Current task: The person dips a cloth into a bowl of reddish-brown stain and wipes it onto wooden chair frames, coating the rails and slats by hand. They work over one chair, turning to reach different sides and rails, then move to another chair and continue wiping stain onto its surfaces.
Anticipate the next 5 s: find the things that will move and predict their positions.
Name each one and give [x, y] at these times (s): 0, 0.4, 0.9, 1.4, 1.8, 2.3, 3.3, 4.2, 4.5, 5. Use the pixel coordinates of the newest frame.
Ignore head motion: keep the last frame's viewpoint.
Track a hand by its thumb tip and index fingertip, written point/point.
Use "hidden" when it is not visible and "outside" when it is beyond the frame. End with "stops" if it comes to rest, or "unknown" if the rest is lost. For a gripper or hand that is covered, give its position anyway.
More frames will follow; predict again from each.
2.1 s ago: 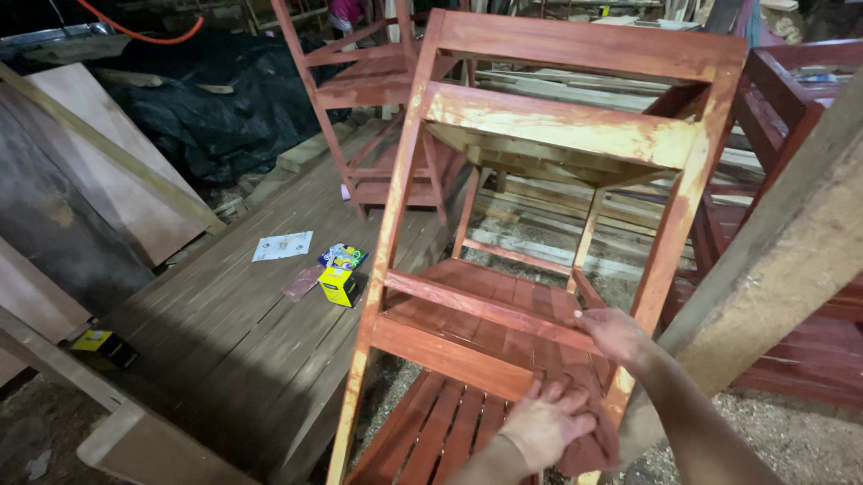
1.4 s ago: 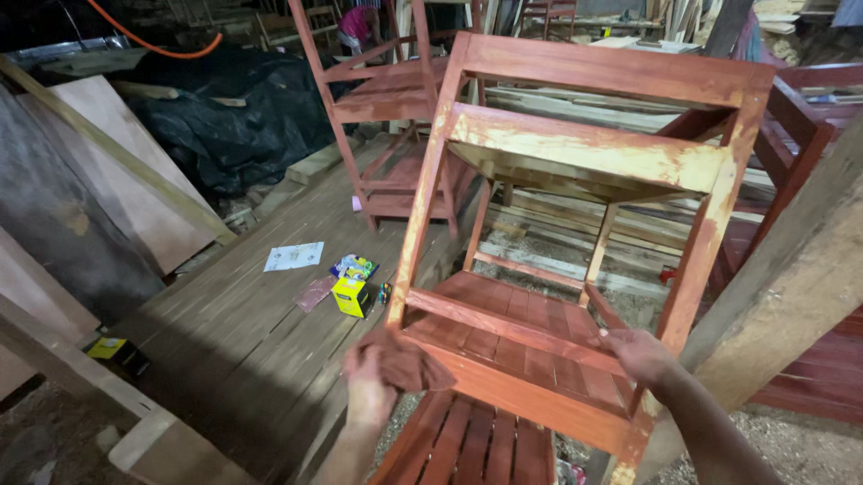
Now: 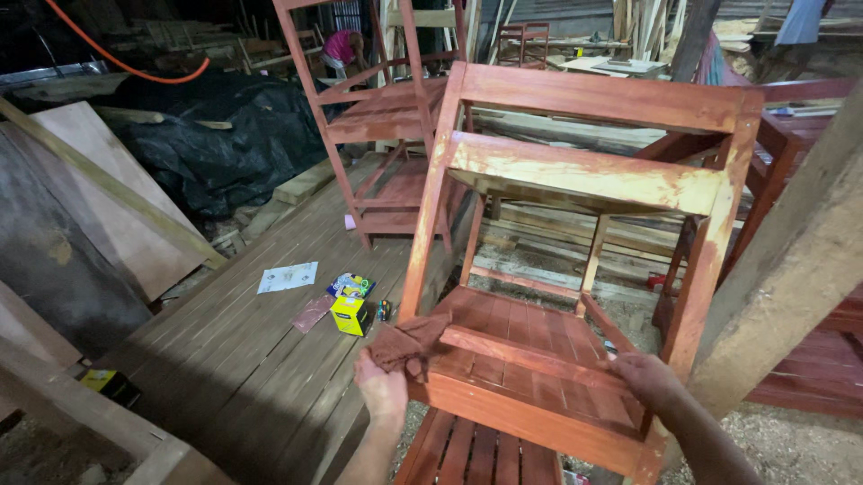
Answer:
reddish-brown staining cloth: [405, 344] [393, 291] [386, 341] [419, 227] [404, 298] [413, 307] [459, 148] [464, 184] [486, 186] [487, 185]
partly stained wooden shelf frame: [550, 299] [531, 292] [535, 302] [556, 305] [552, 308] [541, 306] [562, 311] [561, 317] [553, 317] [545, 300]
left hand: [396, 360]/[380, 345] [387, 306]/[368, 291] [378, 350]/[358, 336] [408, 246]/[394, 218] [401, 318]/[383, 276] [405, 322]/[388, 290] [466, 175]/[452, 132] [451, 194]/[460, 151] [463, 178]/[473, 149] [456, 178]/[463, 151]
right hand: [611, 361]/[604, 368] [588, 366]/[588, 367] [590, 373]/[593, 377] [618, 387]/[622, 386] [587, 375]/[594, 377] [478, 360]/[484, 367] [481, 389]/[487, 378] [478, 409]/[478, 387] [474, 408]/[477, 394] [687, 235]/[712, 184]

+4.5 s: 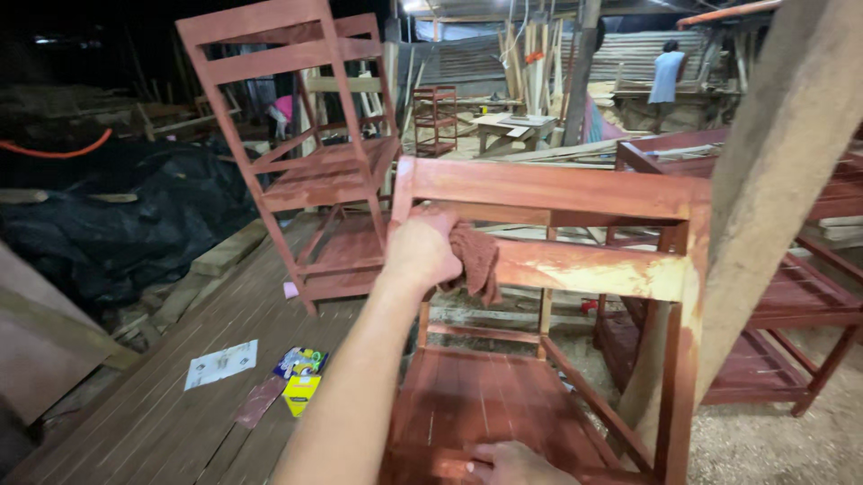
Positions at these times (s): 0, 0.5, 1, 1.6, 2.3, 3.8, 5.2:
reddish-brown staining cloth: [471, 259] [471, 257] [498, 260] [478, 269] [424, 193] [389, 266] [678, 213]
partly stained wooden shelf frame: [529, 361] [537, 351] [532, 353] [530, 349] [528, 342] [518, 348] [518, 349]
left hand: [450, 253]/[455, 228] [445, 254]/[447, 231] [507, 279]/[501, 241] [464, 289]/[468, 248] [435, 219]/[390, 165] [376, 275]/[363, 244] [668, 217]/[692, 189]
right hand: [474, 463]/[473, 449] [632, 283]/[642, 243] [646, 265]/[630, 251] [643, 272]/[634, 254] [635, 275]/[635, 255] [617, 273]/[624, 245] [641, 297]/[647, 277]

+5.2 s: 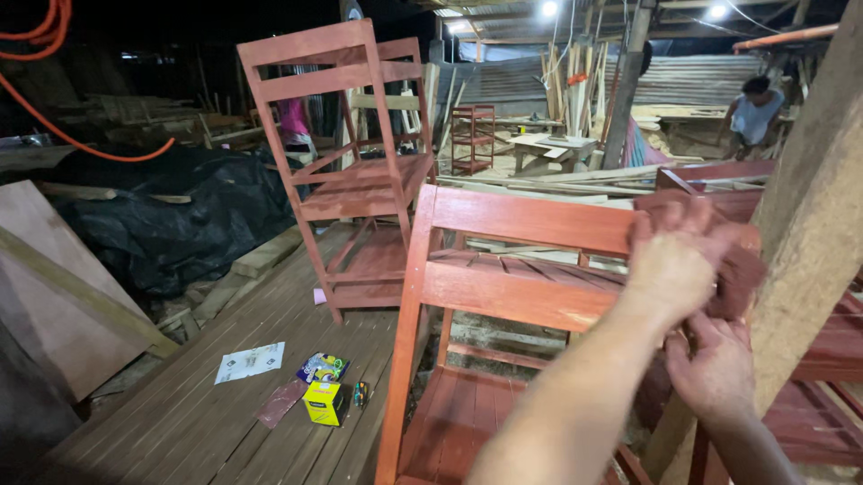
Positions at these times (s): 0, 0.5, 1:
reddish-brown staining cloth: [715, 253] [459, 210] [538, 220]
partly stained wooden shelf frame: [539, 377] [558, 380] [553, 381]
left hand: [704, 256]/[732, 230] [460, 230]/[457, 185] [550, 243]/[546, 206]
right hand: [673, 336]/[681, 316] [670, 329]/[671, 294] [676, 337]/[666, 297]

